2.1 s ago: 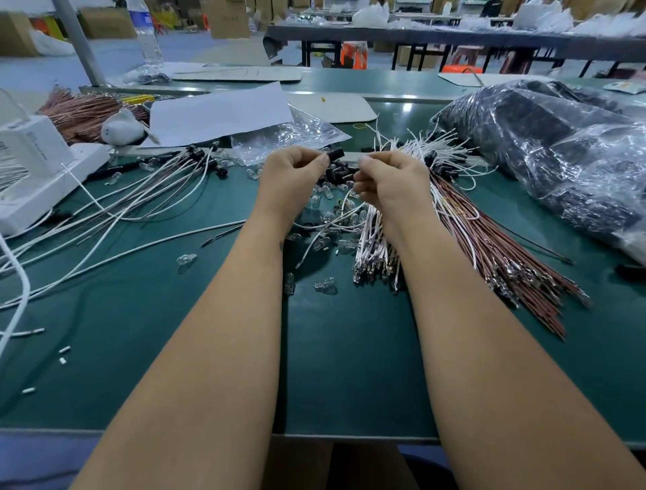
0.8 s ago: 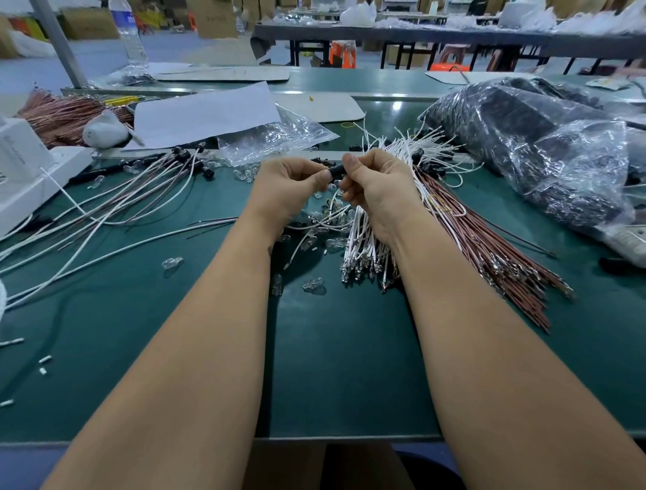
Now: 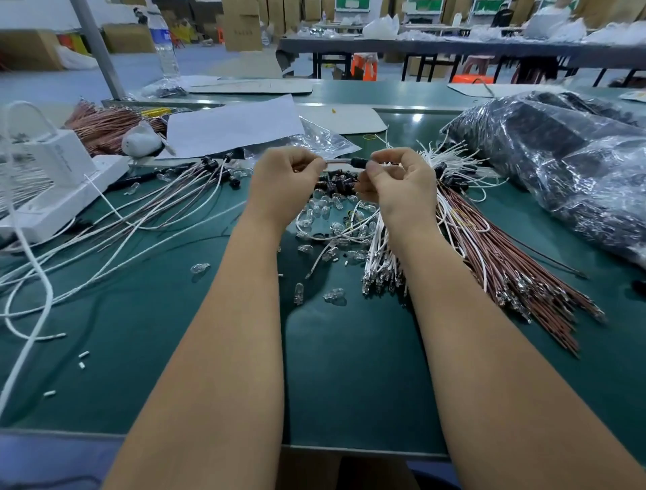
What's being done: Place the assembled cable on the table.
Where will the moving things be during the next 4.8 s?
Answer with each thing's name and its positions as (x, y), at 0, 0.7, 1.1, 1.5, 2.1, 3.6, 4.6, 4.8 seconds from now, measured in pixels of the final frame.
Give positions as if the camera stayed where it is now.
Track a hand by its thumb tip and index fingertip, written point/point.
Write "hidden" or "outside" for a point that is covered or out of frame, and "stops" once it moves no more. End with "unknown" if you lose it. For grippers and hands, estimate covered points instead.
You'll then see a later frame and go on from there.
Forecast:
black socket with attached wires: (358, 163) (235, 173) (263, 176) stops
white wire with metal terminal: hidden hidden (367, 142) (401, 123) (382, 157) (462, 173) (473, 161) (474, 157)
left hand: (320, 162)/(323, 172) (282, 176)/(303, 170) (340, 163)/(364, 113) (334, 140)/(343, 145) (335, 165)/(340, 167) (285, 169)/(288, 155) (327, 166)/(328, 155) (324, 170)/(322, 153)
right hand: (371, 167)/(374, 159) (419, 208)/(416, 207) (386, 157)/(378, 157) (480, 122)/(467, 127) (400, 149)/(394, 153) (378, 180)/(367, 174) (361, 178)/(354, 173) (356, 182)/(348, 179)

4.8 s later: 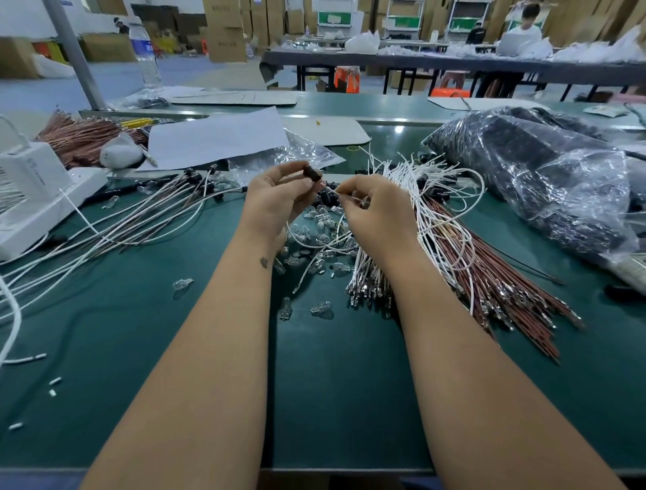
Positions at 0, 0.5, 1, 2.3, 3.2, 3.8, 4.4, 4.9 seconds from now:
white wire with metal terminal: (454, 171) (455, 173) (455, 173) (331, 181) (322, 182) (243, 231) stops
black rubber bulb socket: (312, 174) (329, 179) (337, 186) (353, 183) (363, 187) (339, 194) (338, 183) (338, 178)
left hand: (309, 183)/(308, 166) (322, 181)/(321, 174) (330, 190)/(328, 179) (291, 177)/(301, 150) (284, 182)/(301, 177) (326, 182)/(325, 188) (323, 182)/(329, 181) (328, 180)/(332, 179)
right hand: (342, 195)/(334, 192) (350, 191)/(340, 185) (349, 187)/(349, 183) (363, 181)/(358, 176) (377, 191)/(369, 186) (353, 192)/(347, 193) (356, 187)/(356, 177) (367, 173)/(361, 174)

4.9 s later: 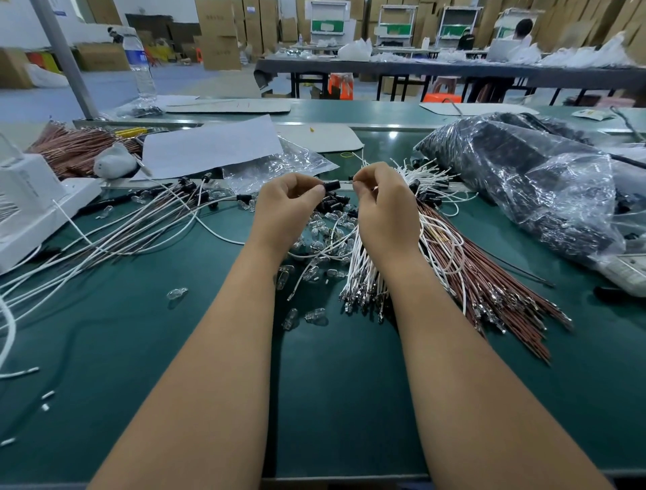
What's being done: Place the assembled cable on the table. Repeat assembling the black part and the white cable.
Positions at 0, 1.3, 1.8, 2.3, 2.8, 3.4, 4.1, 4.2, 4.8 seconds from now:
black rubber bulb socket: (331, 186) (342, 182) (342, 181) (342, 187) (344, 185) (353, 188) (354, 185) stops
left hand: (321, 187)/(325, 187) (331, 188)/(333, 185) (332, 188)/(334, 187) (330, 193)/(338, 179) (330, 188)/(328, 189) (330, 186)/(332, 188) (334, 188)/(336, 189) (334, 188)/(336, 187) (333, 185)/(334, 192)
right hand: (359, 180)/(353, 181) (355, 178)/(353, 180) (344, 184)/(348, 178) (349, 184)/(345, 173) (352, 180)/(350, 179) (343, 186)/(342, 189) (339, 186)/(339, 192) (338, 186)/(339, 192) (340, 180)/(348, 192)

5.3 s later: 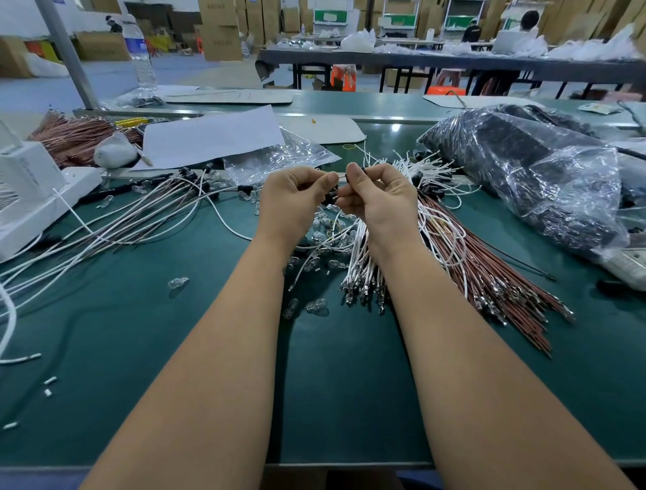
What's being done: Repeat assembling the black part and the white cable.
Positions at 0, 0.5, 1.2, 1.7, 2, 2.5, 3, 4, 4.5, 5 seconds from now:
white wire with metal terminal: (237, 234) (236, 235) (239, 238) (239, 237) (239, 237) (237, 237) (249, 241) (243, 233) (227, 231) (220, 233)
black rubber bulb socket: (350, 178) (349, 178) (361, 173) (357, 175) (360, 175) (353, 174) (359, 172) (353, 199) (331, 183) (327, 183)
left hand: (335, 176)/(338, 183) (331, 171)/(336, 188) (337, 183)/(340, 184) (337, 182)/(339, 186) (335, 182)/(340, 188) (328, 179)/(332, 186) (340, 177)/(345, 179) (342, 198)/(348, 184) (321, 181)/(327, 169) (316, 185)/(320, 175)
right hand: (348, 169)/(354, 180) (347, 168)/(353, 179) (346, 172)/(352, 182) (341, 174)/(350, 185) (345, 170)/(352, 184) (351, 164)/(358, 177) (355, 170)/(361, 169) (506, 212)/(495, 211) (368, 179)/(345, 169) (362, 183)/(351, 176)

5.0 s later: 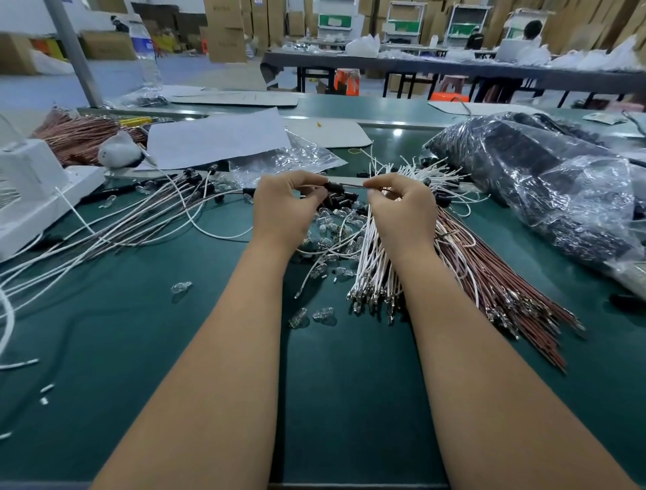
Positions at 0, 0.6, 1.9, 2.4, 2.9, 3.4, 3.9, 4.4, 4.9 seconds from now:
white wire with metal terminal: (224, 237) (217, 235) (216, 235) (217, 234) (199, 208) (213, 225) stops
black rubber bulb socket: (334, 188) (336, 190) (345, 194) (347, 190) (369, 186) (340, 185) (338, 182) (345, 180) (345, 183)
brown wire with metal terminal: (354, 186) (376, 180) (359, 188) (324, 195) (322, 183) (249, 228) (247, 231) (250, 225) (248, 231)
left hand: (323, 191)/(327, 180) (327, 183)/(326, 195) (335, 188)/(337, 192) (336, 200)/(341, 192) (280, 188)/(288, 172) (322, 187)/(331, 182) (323, 187)/(330, 181) (335, 186)/(334, 190) (335, 191)/(333, 195)
right hand: (370, 189)/(359, 182) (397, 177)/(383, 174) (372, 184)/(360, 184) (348, 192)/(343, 185) (373, 185)/(371, 191) (357, 198)/(359, 179) (366, 178)/(362, 185) (372, 179)/(368, 182) (373, 186)/(367, 178)

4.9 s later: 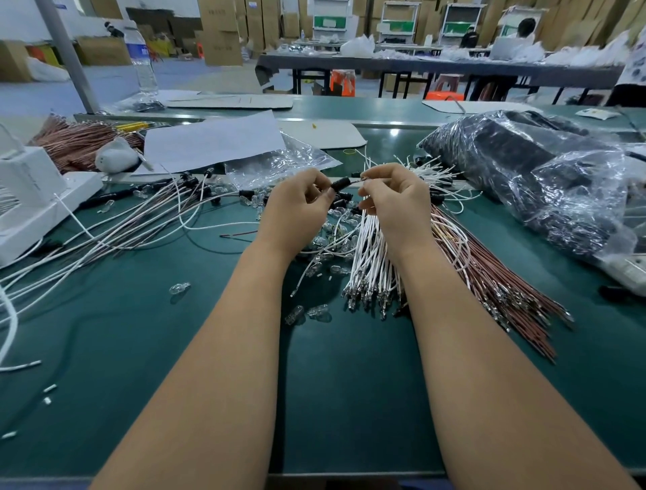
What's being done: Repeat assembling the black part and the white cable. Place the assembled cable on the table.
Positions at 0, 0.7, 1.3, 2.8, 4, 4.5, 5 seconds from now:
black rubber bulb socket: (340, 184) (345, 185) (349, 183) (325, 171) (336, 192) (342, 194) (340, 199)
brown wire with metal terminal: (246, 232) (247, 235) (248, 239) (237, 239) (243, 216) stops
left hand: (331, 191)/(329, 196) (335, 196)/(337, 202) (338, 191)/(342, 196) (324, 180)/(327, 174) (322, 200)/(331, 201) (333, 195)/(333, 203) (333, 200)/(334, 208)
right hand: (367, 185)/(362, 179) (364, 180)/(361, 180) (364, 181)/(364, 179) (343, 226)/(343, 233) (353, 181)/(352, 186) (357, 183)/(351, 183) (351, 192)/(351, 195)

